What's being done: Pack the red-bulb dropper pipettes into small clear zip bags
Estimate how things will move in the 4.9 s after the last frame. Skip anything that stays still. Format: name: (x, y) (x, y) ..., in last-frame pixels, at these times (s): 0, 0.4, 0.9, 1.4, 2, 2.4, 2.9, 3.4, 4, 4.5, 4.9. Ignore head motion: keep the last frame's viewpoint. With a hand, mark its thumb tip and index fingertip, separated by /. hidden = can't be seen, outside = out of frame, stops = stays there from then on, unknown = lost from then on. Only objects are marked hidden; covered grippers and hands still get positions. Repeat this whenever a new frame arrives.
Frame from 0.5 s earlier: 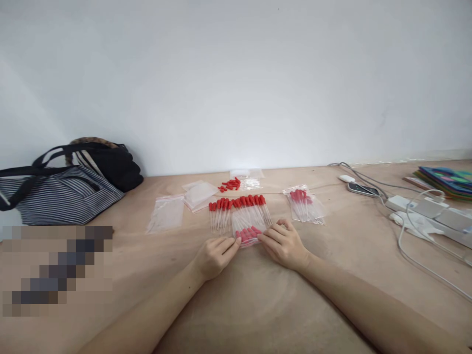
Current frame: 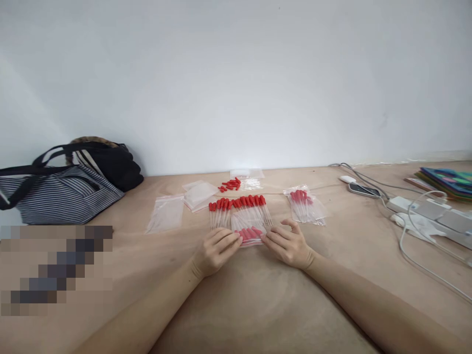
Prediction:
right hand: (266, 240)/(263, 241) (269, 239)/(266, 241) (264, 239)/(261, 241) (257, 240)/(254, 242) (252, 242)/(247, 243) (252, 243)/(246, 244) (249, 240)/(246, 241) (251, 240)/(247, 241) (258, 237)/(254, 239) (258, 237)/(254, 241) (266, 232)/(261, 236)

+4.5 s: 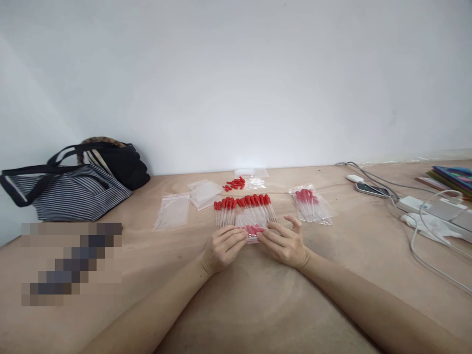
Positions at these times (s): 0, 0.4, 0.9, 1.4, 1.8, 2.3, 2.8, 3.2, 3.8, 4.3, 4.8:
clear zip bag of red-bulb pipettes: (251, 223) (251, 221) (253, 221) (266, 207) (302, 201) (296, 202) (290, 200) stops
small clear zip bag: (173, 211) (173, 211) (173, 211) (173, 211) (173, 211) (173, 211) (173, 208) (176, 203) (227, 258) (230, 257) (231, 256)
left hand: (244, 241)/(251, 242) (235, 237)/(243, 236) (229, 228)/(235, 230) (253, 193)/(251, 194) (231, 217)/(232, 216) (219, 221)/(220, 224) (186, 212)/(177, 214) (180, 221)/(189, 214) (250, 293)/(255, 242) (262, 286)/(253, 232) (266, 286)/(258, 227)
right hand: (263, 236)/(259, 239) (272, 231)/(267, 234) (264, 228)/(260, 211) (273, 224)/(269, 208) (297, 204)/(299, 203) (302, 202)/(319, 188) (288, 212)/(287, 203) (288, 213)/(287, 207) (267, 209)/(274, 207) (266, 209)/(271, 208) (267, 210)/(275, 206)

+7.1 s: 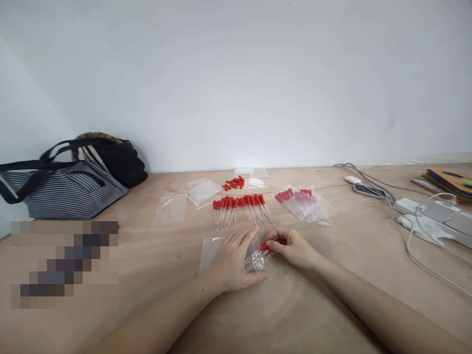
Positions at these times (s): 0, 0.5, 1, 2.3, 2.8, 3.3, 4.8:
small clear zip bag: (232, 256) (232, 256) (233, 256) (234, 256) (236, 257) (242, 254) (242, 253)
bunch of red-bulb pipettes: (258, 254) (254, 255) (258, 256) (242, 255) stops
pair of red-bulb pipettes: (264, 208) (264, 208) (264, 208) (264, 208) (267, 207) (272, 236) (297, 240)
left hand: (264, 278)/(260, 230) (266, 279)/(261, 229) (266, 280)/(262, 229) (249, 290)/(246, 233) (247, 284)/(248, 239) (252, 273)/(252, 238) (251, 272)/(260, 243)
right hand: (266, 245)/(267, 246) (276, 251)/(273, 242) (278, 258)/(273, 246) (262, 214)/(269, 211) (266, 210)/(268, 211) (271, 242)/(269, 238) (312, 240)/(308, 234)

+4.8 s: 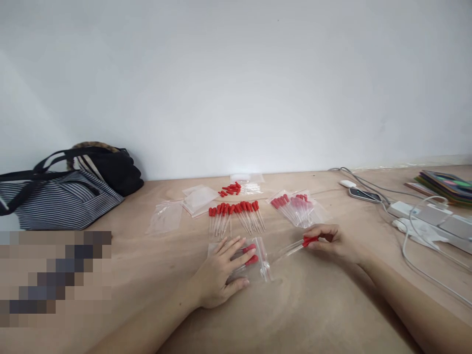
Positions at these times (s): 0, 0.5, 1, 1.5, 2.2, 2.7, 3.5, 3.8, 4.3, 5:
small clear zip bag: (238, 262) (239, 261) (239, 261) (238, 262) (233, 264) (231, 263) (226, 262) (230, 264) (230, 279) (231, 272)
bunch of red-bulb pipettes: (240, 262) (240, 262) (240, 262) (240, 262) (231, 263) (229, 263) (227, 261) (230, 266) (226, 274) (231, 270)
pair of red-bulb pipettes: (293, 248) (287, 246) (261, 264) (245, 271) (235, 276) (234, 275) (231, 274) (234, 277) (235, 284) (239, 281)
left hand: (247, 282)/(256, 252) (248, 282)/(256, 250) (248, 284)/(255, 250) (250, 285)/(256, 254) (252, 285)/(257, 256) (251, 281)/(252, 249) (252, 284)/(251, 250) (252, 273)/(247, 245) (242, 235)/(241, 244) (250, 296)/(250, 250)
right hand: (309, 247)/(305, 241) (304, 247)/(301, 240) (274, 267)/(273, 256) (265, 273)/(265, 262) (253, 269)/(259, 264) (259, 271)/(262, 255) (256, 246)/(259, 246) (249, 247)/(252, 252) (248, 248)/(252, 251) (250, 248)/(253, 257)

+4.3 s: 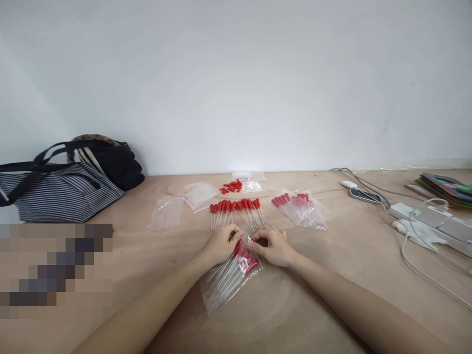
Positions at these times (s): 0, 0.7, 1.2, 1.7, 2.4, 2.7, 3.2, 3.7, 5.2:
small clear zip bag: (230, 274) (231, 268) (236, 265) (237, 263) (243, 266) (246, 263) (284, 226) (280, 223) (278, 221)
bunch of red-bulb pipettes: (229, 269) (234, 266) (238, 263) (238, 259) (245, 260) (248, 257) (288, 224) (284, 224) (282, 222)
pair of red-bulb pipettes: (236, 279) (240, 277) (244, 277) (241, 275) (243, 275) (247, 275) (279, 229) (274, 223) (271, 221)
left hand: (243, 232)/(242, 240) (251, 292)/(251, 247) (246, 294)/(253, 251) (243, 283)/(261, 266) (237, 283)/(264, 284) (246, 286)/(264, 286) (272, 263)/(280, 261) (272, 243)/(272, 237) (267, 231)/(265, 236)
right hand: (249, 245)/(253, 248) (251, 245)/(254, 254) (256, 248)/(260, 255) (267, 270)/(252, 259) (256, 246)/(261, 252) (259, 245)/(262, 252) (299, 218)/(300, 226) (293, 232)/(294, 225) (297, 235)/(290, 236)

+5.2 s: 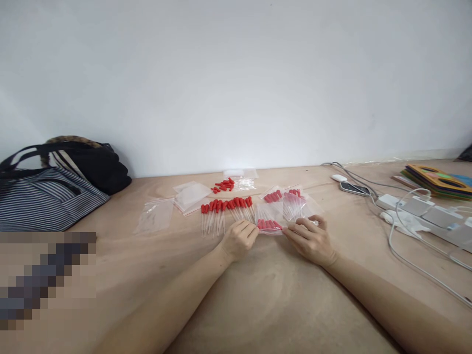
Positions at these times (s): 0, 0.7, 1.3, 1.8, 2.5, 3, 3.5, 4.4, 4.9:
small clear zip bag: (270, 219) (270, 219) (272, 219) (271, 219) (271, 219) (273, 207) (284, 203) (280, 203) (280, 203)
bunch of red-bulb pipettes: (274, 220) (274, 220) (275, 220) (275, 220) (275, 220) (277, 207) (288, 201) (284, 201) (284, 201)
pair of red-bulb pipettes: (263, 220) (263, 220) (265, 220) (265, 220) (263, 219) (266, 214) (278, 207) (273, 207) (273, 207)
left hand: (258, 231)/(257, 236) (260, 230)/(259, 235) (261, 231)/(261, 233) (262, 232)/(258, 237) (259, 229)/(259, 235) (245, 219)/(246, 211) (210, 246)/(212, 250) (167, 217)/(161, 221) (167, 219)/(157, 223)
right hand: (289, 233)/(283, 234) (279, 232)/(272, 234) (270, 231)/(268, 232) (270, 232)/(268, 234) (291, 230)/(290, 228) (284, 214)/(283, 219) (292, 201)/(296, 203) (272, 224)/(271, 222) (265, 229)/(263, 231)

